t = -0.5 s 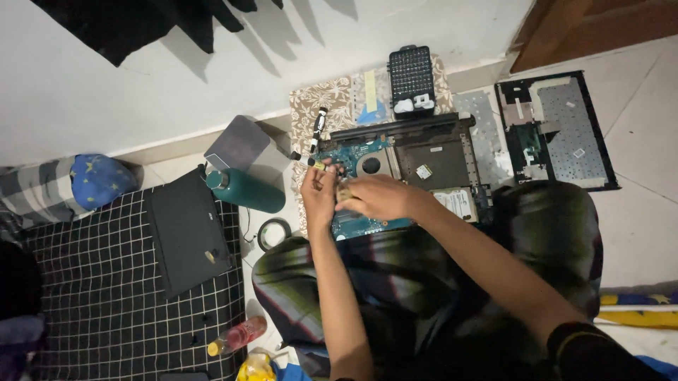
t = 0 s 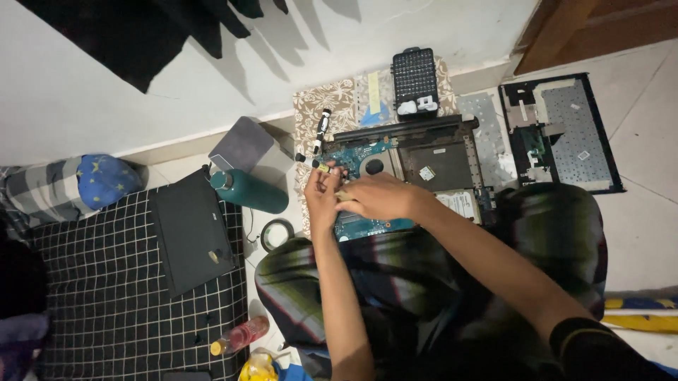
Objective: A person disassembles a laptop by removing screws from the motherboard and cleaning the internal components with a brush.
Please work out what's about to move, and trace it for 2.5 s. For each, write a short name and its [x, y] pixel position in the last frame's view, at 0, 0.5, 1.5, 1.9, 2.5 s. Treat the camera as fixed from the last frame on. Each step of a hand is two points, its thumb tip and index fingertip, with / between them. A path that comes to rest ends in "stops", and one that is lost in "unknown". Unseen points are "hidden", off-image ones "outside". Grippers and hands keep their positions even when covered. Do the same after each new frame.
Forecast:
small wooden-handled brush: [345, 197] [356, 175] [356, 169] [350, 169] [359, 161]
small screwdriver with yellow band: [321, 167] [317, 166] [310, 166] [302, 170] [303, 168]
left hand: [335, 171]/[333, 161] [331, 173]/[331, 165] [323, 171]/[321, 157] [313, 172]/[310, 155] [313, 172]/[309, 155]
right hand: [340, 200]/[354, 207] [346, 179]/[374, 197] [354, 154]/[355, 171] [347, 156]/[352, 172] [370, 168]/[349, 156]

